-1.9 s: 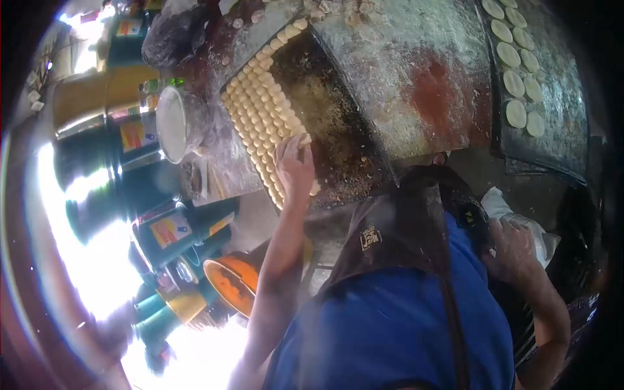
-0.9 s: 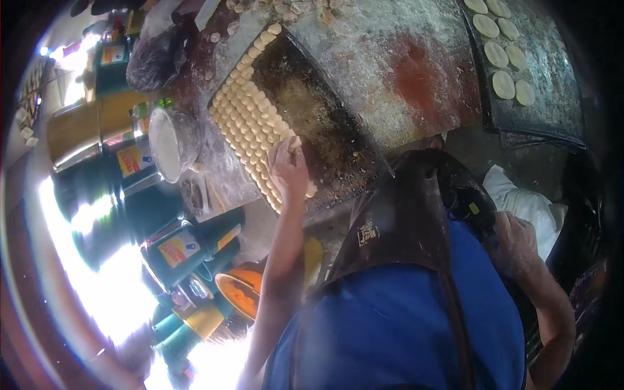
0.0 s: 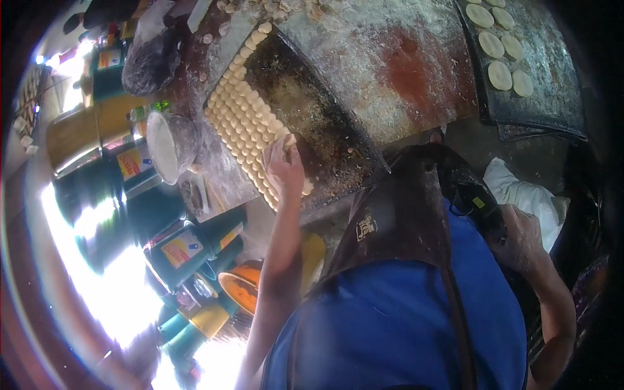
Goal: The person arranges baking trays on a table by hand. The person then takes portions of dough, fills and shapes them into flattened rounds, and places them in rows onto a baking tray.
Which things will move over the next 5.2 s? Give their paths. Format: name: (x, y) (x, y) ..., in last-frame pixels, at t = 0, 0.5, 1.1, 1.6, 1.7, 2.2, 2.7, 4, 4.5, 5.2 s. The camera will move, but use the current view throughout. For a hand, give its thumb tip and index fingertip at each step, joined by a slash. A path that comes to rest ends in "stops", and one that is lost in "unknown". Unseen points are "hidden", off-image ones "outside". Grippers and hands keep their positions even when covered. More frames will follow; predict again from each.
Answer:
flattened dough round: hidden hidden hidden hidden hidden hidden hidden hidden outside (375, 113)
small tan filling ball: (290, 140) (289, 140) (289, 140) (289, 140) (290, 139) (289, 139) (289, 139) hidden (348, 88) (362, 116)
left hand: (292, 149)/(286, 138) (291, 149)/(286, 138) (292, 149)/(286, 137) (291, 148)/(285, 136) (291, 148)/(286, 136) (292, 148)/(287, 136) (292, 148)/(286, 136) (264, 146)/(261, 144) (346, 89)/(349, 81) (363, 135)/(370, 112)
right hand: (494, 234)/(502, 216) (494, 232)/(501, 211) (492, 229)/(499, 209) (492, 228)/(499, 207) (492, 228)/(499, 207) (489, 225)/(497, 206) (489, 229)/(495, 198) outside outside (376, 123)/(364, 104)

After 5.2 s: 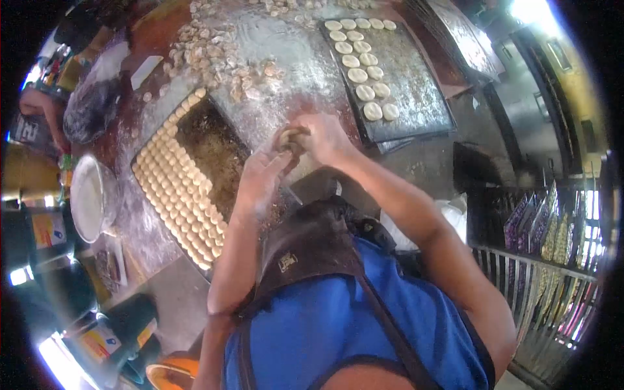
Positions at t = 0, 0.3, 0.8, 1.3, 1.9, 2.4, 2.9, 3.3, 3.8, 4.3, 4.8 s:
flattened dough round: (293, 138) (296, 130) (310, 132) (309, 132) (330, 125) (371, 35) stops
flattened dough round: hidden hidden hidden hidden hidden hidden (274, 68) (274, 138) (299, 128) (303, 137) hidden
small tan filling ball: hidden hidden hidden hidden hidden (268, 131) (297, 133) (267, 135) hidden hidden hidden
left hand: (287, 151)/(289, 138) (291, 138)/(295, 129) (305, 139)/(295, 127) (297, 140)/(296, 127) (199, 179)/(197, 181) (264, 129)/(263, 128) (294, 127)/(292, 129) (268, 134)/(273, 130) (292, 137)/(293, 121) (297, 138)/(295, 130) (205, 177)/(200, 167)
right hand: (292, 148)/(283, 137) (299, 128)/(292, 121) (316, 130)/(304, 123) (306, 129)/(299, 121) (332, 120)/(330, 109) (364, 40)/(366, 34) (282, 72)/(280, 66) (272, 138)/(270, 129) (303, 129)/(296, 122) (306, 128)/(301, 123) (268, 122)/(276, 103)

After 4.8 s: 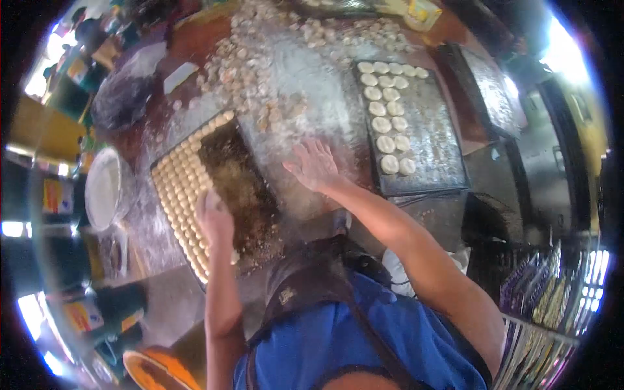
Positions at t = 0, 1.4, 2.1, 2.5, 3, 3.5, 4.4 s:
flattened dough round: hidden (299, 132) (287, 173) (275, 172) (292, 176) (318, 184) (314, 169)
flattened dough round: hidden hidden hidden (311, 143) (320, 155) stops
left hand: (220, 201)/(217, 190) (281, 169)/(282, 167) (295, 172)/(296, 168) (286, 176)/(280, 170) (288, 183)/(292, 166) (317, 181)/(312, 173) (213, 197)/(209, 189)
right hand: (288, 161)/(299, 143) (298, 135)/(293, 127) (309, 178)/(287, 159) (316, 149)/(307, 141) (301, 185)/(296, 172) (324, 183)/(319, 177) (304, 178)/(310, 165)

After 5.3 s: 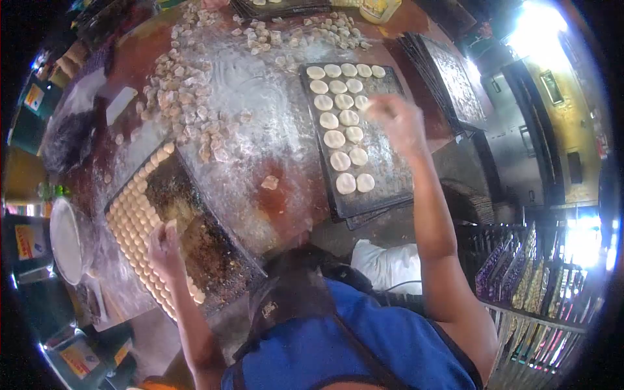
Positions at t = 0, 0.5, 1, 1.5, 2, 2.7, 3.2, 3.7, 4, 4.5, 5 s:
flattened dough round: (270, 182) (270, 182) (270, 182) (251, 187) (261, 223) (272, 204) (328, 163) (387, 123) (373, 134) stops
flattened dough round: hidden hidden hidden hidden hidden hidden hidden hidden hidden (238, 139) (257, 215)
small tan filling ball: (171, 226) (215, 195) (250, 216) (241, 220) hidden hidden hidden hidden hidden hidden hidden
small tan filling ball: hidden hidden hidden hidden hidden hidden hidden (176, 199) (248, 204) (243, 223) hidden
left hand: (169, 226)/(162, 222) (211, 198)/(204, 192) (244, 218)/(242, 208) (240, 212)/(246, 209) (252, 237)/(255, 221) (262, 211)/(262, 199) (188, 223)/(184, 213) (168, 198)/(169, 193) (239, 207)/(239, 198) (244, 222)/(249, 215) (241, 229)/(246, 216)
right hand: (369, 115)/(367, 107) (364, 112)/(372, 108) (351, 114)/(357, 98) (251, 202)/(243, 190) (260, 230)/(256, 214) (274, 206)/(268, 196) (234, 194)/(244, 173) (364, 138)/(370, 128) (358, 138)/(368, 134) (239, 148)/(236, 140) (255, 230)/(251, 219)

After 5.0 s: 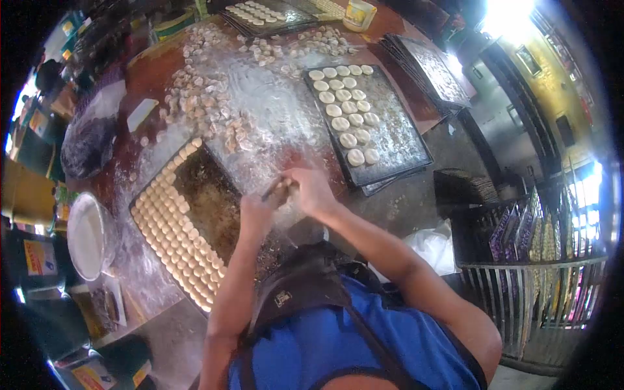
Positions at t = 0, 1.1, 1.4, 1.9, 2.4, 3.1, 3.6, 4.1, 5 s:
flattened dough round: (285, 184) (292, 191) (291, 190) (378, 135) stops
flattened dough round: hidden hidden hidden hidden (257, 135) (271, 194) (295, 184) (293, 189) (387, 154)
small tan filling ball: hidden hidden hidden (250, 172) (288, 202) hidden hidden hidden hidden
left hand: (273, 194)/(276, 183) (264, 203)/(259, 187) (190, 205)/(185, 197) (248, 170)/(243, 167) (286, 196)/(283, 197) (273, 199)/(272, 183) (288, 188)/(288, 180) (266, 200)/(262, 189) (254, 182)/(244, 177)
right hand: (286, 193)/(281, 184) (269, 183)/(269, 165) (287, 187)/(296, 176) (370, 138)/(376, 128) (260, 142)/(263, 138) (280, 192)/(274, 183) (298, 181)/(295, 176) (270, 174)/(270, 164) (378, 159)/(382, 147)

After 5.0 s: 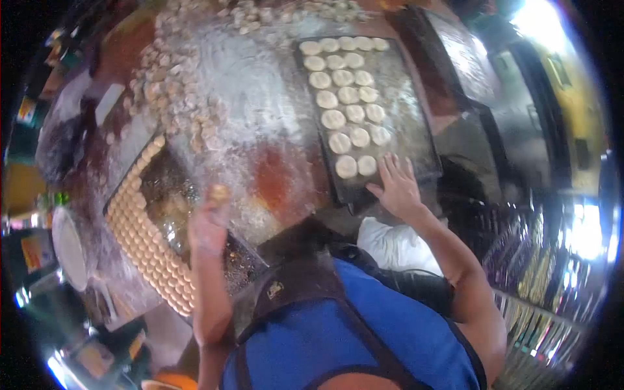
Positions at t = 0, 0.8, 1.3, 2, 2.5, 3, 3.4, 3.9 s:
flattened dough round: hidden (206, 214) (249, 214) (265, 196) (261, 195) (372, 57) stops
small tan filling ball: (218, 193) (194, 217) hidden hidden hidden hidden hidden hidden
left hand: (217, 201)/(209, 190) (189, 222)/(197, 212) (240, 223)/(246, 208) (260, 205)/(260, 189) (143, 208)/(139, 199) (139, 201)/(131, 199) (141, 202)/(136, 207) (191, 211)/(203, 204)
right hand: (375, 172)/(384, 157) (205, 228)/(199, 215) (246, 211)/(238, 201) (263, 196)/(257, 184) (247, 201)/(264, 188) (375, 58)/(377, 52) (301, 66)/(298, 54) (202, 210)/(194, 204)

